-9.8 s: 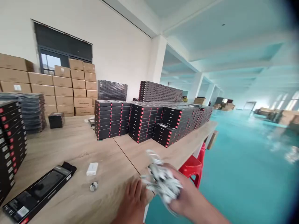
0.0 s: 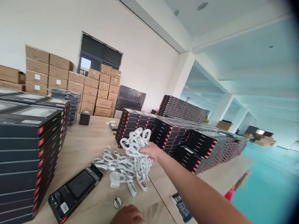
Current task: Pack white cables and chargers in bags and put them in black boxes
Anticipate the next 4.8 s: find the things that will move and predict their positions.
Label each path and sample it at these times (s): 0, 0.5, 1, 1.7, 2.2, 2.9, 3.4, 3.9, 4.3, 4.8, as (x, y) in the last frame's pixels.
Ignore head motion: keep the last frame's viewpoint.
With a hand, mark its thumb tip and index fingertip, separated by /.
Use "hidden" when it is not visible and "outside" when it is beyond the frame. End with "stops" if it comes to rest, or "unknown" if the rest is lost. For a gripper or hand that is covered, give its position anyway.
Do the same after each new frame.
black retail box with window: (76, 192) (76, 192) (69, 190) stops
bunch of white cables: (137, 147) (109, 155) (105, 148) stops
single coiled white cable: hidden hidden (115, 174) (115, 174) (124, 161) (127, 170) (126, 172) (131, 172) (132, 173) (131, 185)
left hand: outside (123, 190)/(131, 188) (92, 184)/(89, 167) (92, 177)/(97, 174) (100, 166)/(101, 157) (114, 169)/(112, 170) (114, 172)/(112, 170) (118, 171)/(116, 174) (117, 171)/(116, 175) (115, 178)/(109, 195)
right hand: (137, 150)/(138, 149) (104, 151)/(107, 146) (133, 191)/(132, 163) (116, 167)/(112, 157) (122, 161)/(117, 160) (120, 162)/(115, 162) (123, 160)/(119, 163) (124, 159)/(123, 166) (126, 159)/(124, 159) (122, 168)/(123, 170)

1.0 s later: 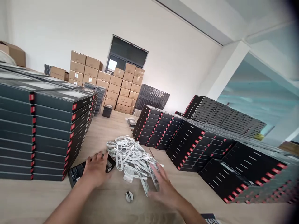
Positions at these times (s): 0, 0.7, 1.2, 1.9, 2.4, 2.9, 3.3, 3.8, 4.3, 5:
single coiled white cable: (133, 172) (133, 172) (142, 153) (147, 162) (145, 164) (151, 165) (152, 166) (150, 180) (142, 171) (147, 165)
left hand: (108, 172)/(107, 154) (109, 165)/(113, 164) (117, 155)/(118, 148) (130, 162)/(128, 163) (129, 164)/(127, 162) (134, 165)/(131, 168) (133, 164)/(132, 169) (131, 171)/(123, 186) (125, 165)/(124, 163) (132, 166)/(128, 170)
right hand: (148, 191)/(149, 162) (132, 163)/(129, 151) (139, 157)/(133, 154) (137, 157)/(132, 155) (140, 155)/(136, 158) (141, 154)/(139, 161) (143, 155)/(141, 155) (139, 163)/(139, 165) (133, 172)/(131, 171) (138, 159)/(137, 163)

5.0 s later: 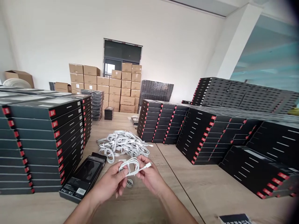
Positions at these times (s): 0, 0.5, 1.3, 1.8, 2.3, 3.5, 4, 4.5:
single coiled white cable: (131, 167) (132, 168) (127, 169) (121, 172) (121, 170) (125, 176) (123, 175) (122, 167)
left hand: (131, 168)/(129, 172) (132, 170)/(135, 169) (128, 167)/(132, 164) (127, 170)/(128, 168) (124, 169)/(125, 163) (125, 173)/(127, 174) (128, 172)/(130, 168) (127, 168)/(127, 167)
right hand: (137, 159)/(138, 163) (134, 163)/(136, 166) (128, 164)/(127, 161) (127, 158)/(124, 165) (134, 157)/(129, 163) (134, 177)/(131, 183) (128, 168)/(121, 170) (116, 184)/(113, 188)

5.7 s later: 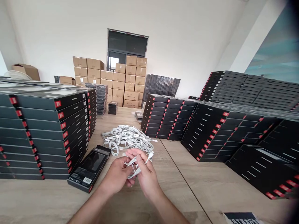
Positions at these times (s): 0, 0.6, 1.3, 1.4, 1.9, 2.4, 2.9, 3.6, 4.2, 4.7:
clear plastic tray with white charger: (133, 167) (133, 167) (137, 160) (141, 160) (135, 159) (130, 156) (127, 155) (129, 156) (124, 156) (128, 158)
single coiled white cable: (135, 167) (150, 166) (149, 162) (151, 160) (144, 162) (136, 162) (135, 162) (133, 164) (127, 165) (132, 167)
left hand: (139, 164)/(136, 166) (136, 164)/(132, 165) (130, 164)/(128, 159) (135, 164)/(131, 154) (138, 162)/(135, 152) (133, 158)/(130, 148) (135, 159)/(130, 148) (133, 160)/(129, 150) (126, 154)/(121, 139) (131, 159)/(126, 143)
right hand: (139, 152)/(133, 150) (156, 146)/(150, 157) (151, 147)/(148, 149) (154, 146)/(150, 148) (149, 147)/(142, 145) (140, 157)/(137, 144) (138, 156)/(137, 148) (133, 161)/(132, 151) (138, 154)/(137, 150) (138, 152)/(140, 156)

